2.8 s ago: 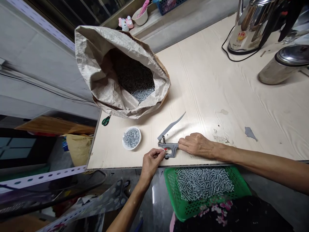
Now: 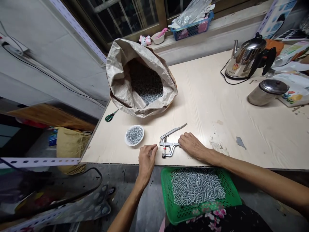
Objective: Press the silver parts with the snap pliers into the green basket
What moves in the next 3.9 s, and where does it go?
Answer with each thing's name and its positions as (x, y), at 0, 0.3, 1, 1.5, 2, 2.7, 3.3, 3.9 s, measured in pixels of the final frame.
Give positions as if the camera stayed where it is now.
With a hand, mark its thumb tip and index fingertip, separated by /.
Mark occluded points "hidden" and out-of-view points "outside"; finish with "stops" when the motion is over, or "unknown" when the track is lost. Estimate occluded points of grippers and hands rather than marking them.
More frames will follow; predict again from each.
left hand: (156, 146)/(157, 146) (162, 147)/(162, 153) (168, 164)/(170, 160) (138, 129)/(139, 129) (135, 128)/(138, 129) (152, 149)/(155, 151) (164, 147)/(164, 148) (169, 150)/(165, 155)

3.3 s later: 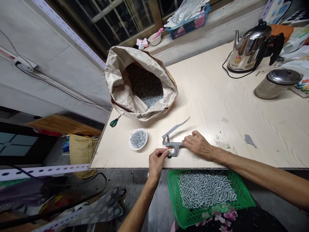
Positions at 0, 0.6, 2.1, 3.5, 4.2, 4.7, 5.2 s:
left hand: (168, 150)/(168, 151) (173, 152)/(169, 157) (183, 147)/(180, 138) (174, 167)/(175, 166) (142, 136)/(144, 138) (139, 136)/(141, 136) (142, 137)/(144, 136)
right hand: (185, 142)/(185, 145) (183, 141)/(186, 145) (186, 147)/(184, 139) (184, 140)/(184, 143) stops

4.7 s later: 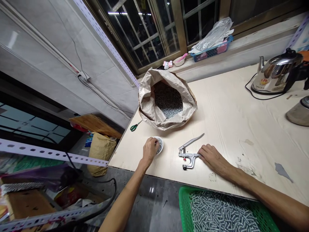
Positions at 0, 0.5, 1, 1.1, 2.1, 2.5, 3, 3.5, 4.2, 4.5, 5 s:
small silver part: hidden hidden hidden hidden (161, 149) (166, 161) (184, 158) (183, 160) (185, 164) stops
right hand: (200, 155)/(200, 157) (200, 154)/(200, 157) (200, 154)/(200, 156) (200, 154)/(200, 156) (165, 145)/(163, 147) (174, 147)/(170, 142) (203, 153)/(203, 158) (204, 153)/(204, 158) (202, 160)/(200, 150) (204, 162)/(195, 140) (204, 161)/(200, 146)

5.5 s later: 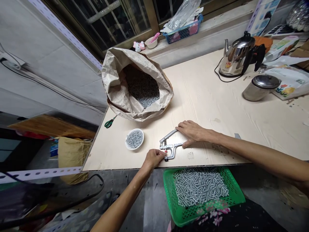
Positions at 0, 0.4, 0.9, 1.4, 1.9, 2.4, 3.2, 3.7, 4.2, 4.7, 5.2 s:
silver snap pliers: (173, 146) (173, 146) (173, 146) (176, 142) (172, 147) (172, 145) (174, 137) (173, 135) (175, 145) stops
small silver part: (166, 153) (166, 154) (164, 153) (161, 151) (159, 149) (162, 148) hidden hidden hidden hidden hidden
left hand: (168, 153)/(162, 159) (168, 153)/(163, 159) (175, 150)/(170, 138) (180, 142)/(180, 142) (156, 147)/(156, 151) (160, 148)/(162, 152) (188, 178)/(188, 169) (194, 152)/(184, 138) (164, 145)/(162, 136) (125, 137)/(128, 138) (165, 146)/(166, 147)
right hand: (183, 148)/(178, 132) (183, 145)/(181, 136) (183, 144)/(181, 137) (180, 141)/(182, 141) (181, 145)/(179, 143) (181, 143)/(180, 144) (183, 135)/(183, 137) (185, 127)/(182, 124) (179, 127)/(177, 124) (180, 136)/(175, 131) (180, 123)/(179, 126)

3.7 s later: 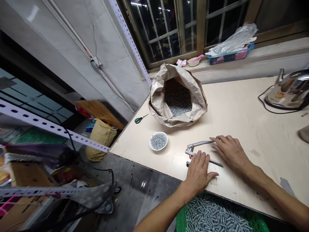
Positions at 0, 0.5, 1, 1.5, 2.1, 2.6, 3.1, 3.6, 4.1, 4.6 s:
silver snap pliers: (197, 150) (197, 160) (197, 160) (197, 159) (197, 163) (199, 164) (199, 170) (200, 172) (200, 172) (206, 172)
small silver part: hidden hidden hidden (187, 158) (189, 165) (189, 167) (189, 172) (190, 172) (190, 172) hidden
left hand: (218, 176)/(209, 156) (188, 155)/(187, 146) (151, 135)/(152, 137) (188, 156)/(187, 159) (191, 164)/(187, 170) (194, 165)/(188, 170) (190, 172)/(187, 176) (192, 174)/(185, 177) (194, 175)/(185, 176) (205, 178)/(208, 160)
right hand: (213, 145)/(209, 141) (205, 143)/(203, 139) (204, 153)/(200, 146) (207, 140)/(204, 142) (207, 141)/(205, 143) (209, 142)/(206, 145) (210, 146)/(207, 150) (210, 177)/(213, 150) (213, 181)/(213, 157) (213, 179)/(211, 158)

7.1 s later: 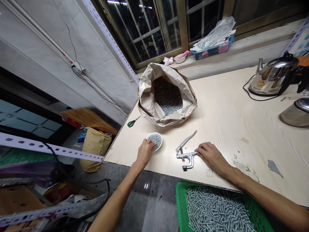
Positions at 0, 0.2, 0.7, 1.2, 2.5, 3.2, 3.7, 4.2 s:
small silver part: hidden hidden hidden (178, 156) (182, 161) hidden hidden hidden
left hand: (156, 145)/(157, 147) (155, 145)/(156, 149) (155, 143)/(155, 145) (177, 157)/(178, 157) (182, 160)/(182, 166) (185, 157)/(182, 153) (196, 156)/(195, 152) (177, 154)/(177, 151)
right hand: (198, 152)/(195, 152) (198, 152)/(195, 152) (198, 152)/(196, 153) (201, 155)/(197, 155) (198, 162)/(194, 141) (197, 157)/(195, 144) (199, 154)/(199, 152) (199, 153)/(197, 147)

